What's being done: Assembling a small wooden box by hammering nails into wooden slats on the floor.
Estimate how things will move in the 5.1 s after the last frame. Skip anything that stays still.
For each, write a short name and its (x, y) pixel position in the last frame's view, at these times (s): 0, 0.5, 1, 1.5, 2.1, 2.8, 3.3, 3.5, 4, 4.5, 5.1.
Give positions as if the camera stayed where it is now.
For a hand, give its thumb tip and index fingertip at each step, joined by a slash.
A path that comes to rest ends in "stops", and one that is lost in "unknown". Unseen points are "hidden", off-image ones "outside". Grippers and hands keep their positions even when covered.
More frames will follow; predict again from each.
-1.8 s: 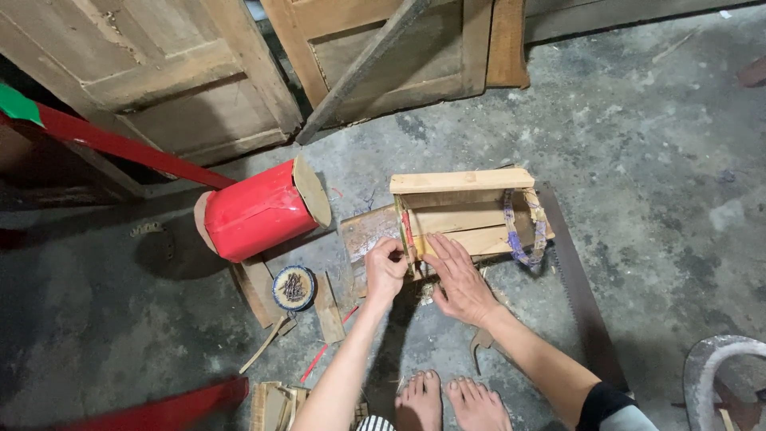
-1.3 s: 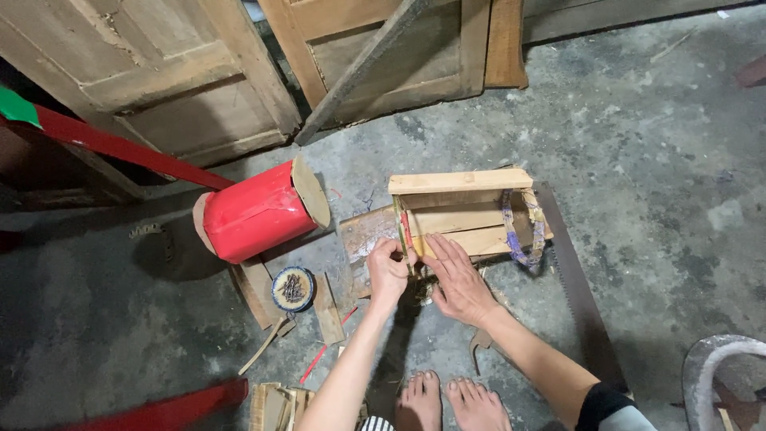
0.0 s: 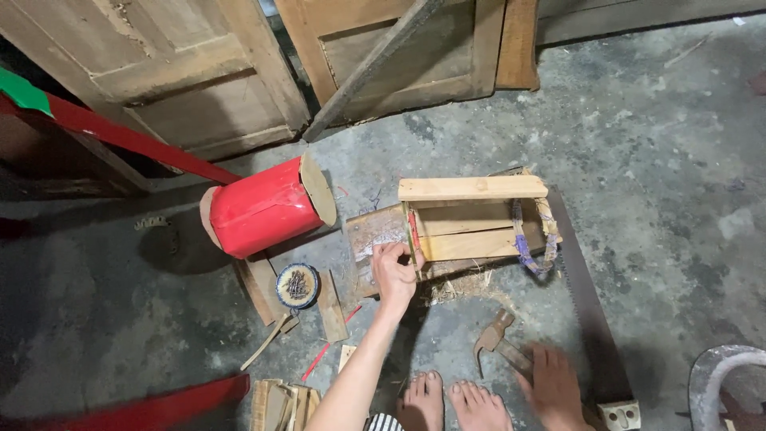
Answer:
claw hammer with wooden handle: (505, 347) (495, 340) (439, 266) (431, 263) (434, 262) (433, 264) (434, 263) (434, 265) (434, 261) (467, 299) (482, 322)
right hand: (425, 392)/(424, 378) (504, 364)/(506, 340) (447, 291)/(446, 268) (441, 285)/(441, 270) (444, 287)/(445, 266) (440, 286)/(440, 266) (442, 284)/(442, 262) (445, 286)/(443, 264) (444, 288)/(444, 264) (471, 323)/(473, 294) (493, 347)/(494, 315)

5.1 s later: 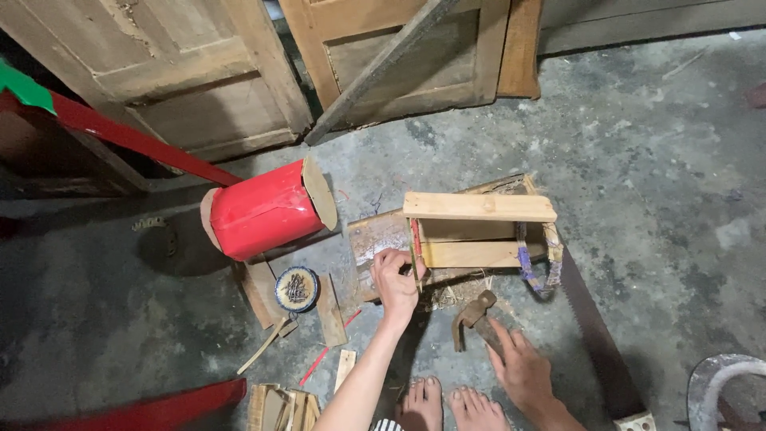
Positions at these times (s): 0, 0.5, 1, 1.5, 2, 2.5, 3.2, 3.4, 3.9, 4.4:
claw hammer with wooden handle: (485, 327) (466, 331) (466, 331) (466, 331) (466, 331) (466, 331) (466, 331) (466, 331) (466, 331) (477, 341)
left hand: (423, 263)/(417, 267) (425, 260)/(422, 265) (423, 259)/(421, 264) (422, 259)/(419, 261) (416, 287)/(420, 274) (424, 288)/(425, 272) stops
right hand: (493, 352)/(494, 320) (435, 275)/(429, 259) (427, 258)/(424, 255) (427, 258)/(424, 258) (427, 257)/(425, 260) (429, 259)/(427, 263) (430, 258)/(426, 252) (431, 261)/(427, 252) (468, 396)/(472, 372) (486, 386)/(492, 360)

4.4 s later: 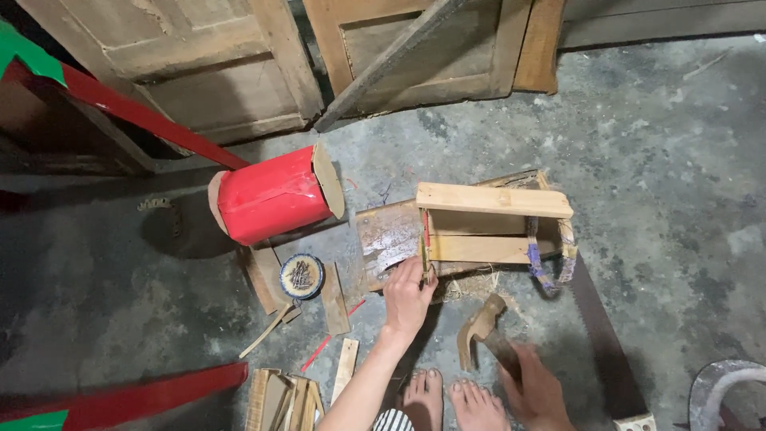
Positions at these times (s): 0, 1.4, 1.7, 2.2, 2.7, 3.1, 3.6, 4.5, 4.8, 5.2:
claw hammer with wooden handle: (492, 339) (410, 257) (405, 257) (417, 256) (428, 261) (426, 261) (426, 256) (427, 261) (429, 254) (423, 256)
right hand: (490, 383)/(496, 358) (452, 298)/(460, 260) (451, 297)/(459, 259) (455, 299)/(465, 262) (454, 301)/(463, 265) (452, 296)/(460, 259) stops

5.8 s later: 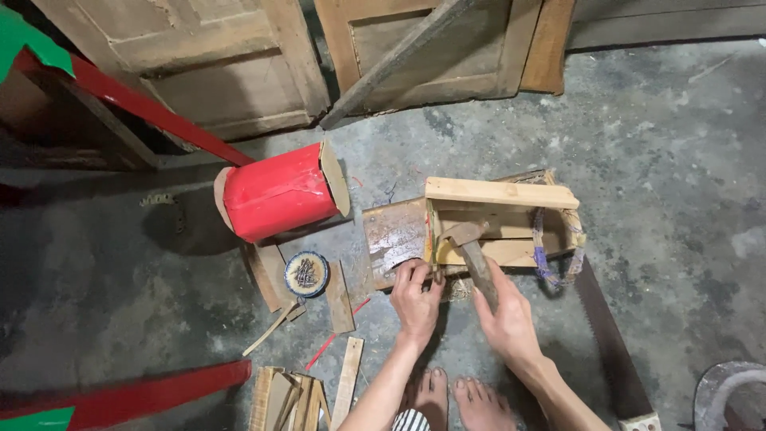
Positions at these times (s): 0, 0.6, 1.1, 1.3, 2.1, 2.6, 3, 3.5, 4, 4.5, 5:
claw hammer with wooden handle: (474, 256) (487, 272) (472, 272) (471, 271) (471, 273) (471, 272) (471, 272) (476, 265) (456, 259) stops
left hand: (441, 277)/(432, 267) (435, 273)/(427, 262) (434, 277)/(428, 264) (424, 277)/(425, 268) (420, 262)/(423, 249) (424, 259)/(425, 254) (427, 259)/(427, 255) stops
right hand: (478, 297)/(488, 258) (484, 306)/(495, 272) (476, 305)/(479, 273) (476, 305)/(478, 273) (478, 306)/(479, 273) (479, 306)/(480, 272) (479, 306)/(480, 273) (476, 298)/(479, 260) (460, 291)/(463, 250) (461, 294)/(464, 254) (461, 295)/(463, 258)

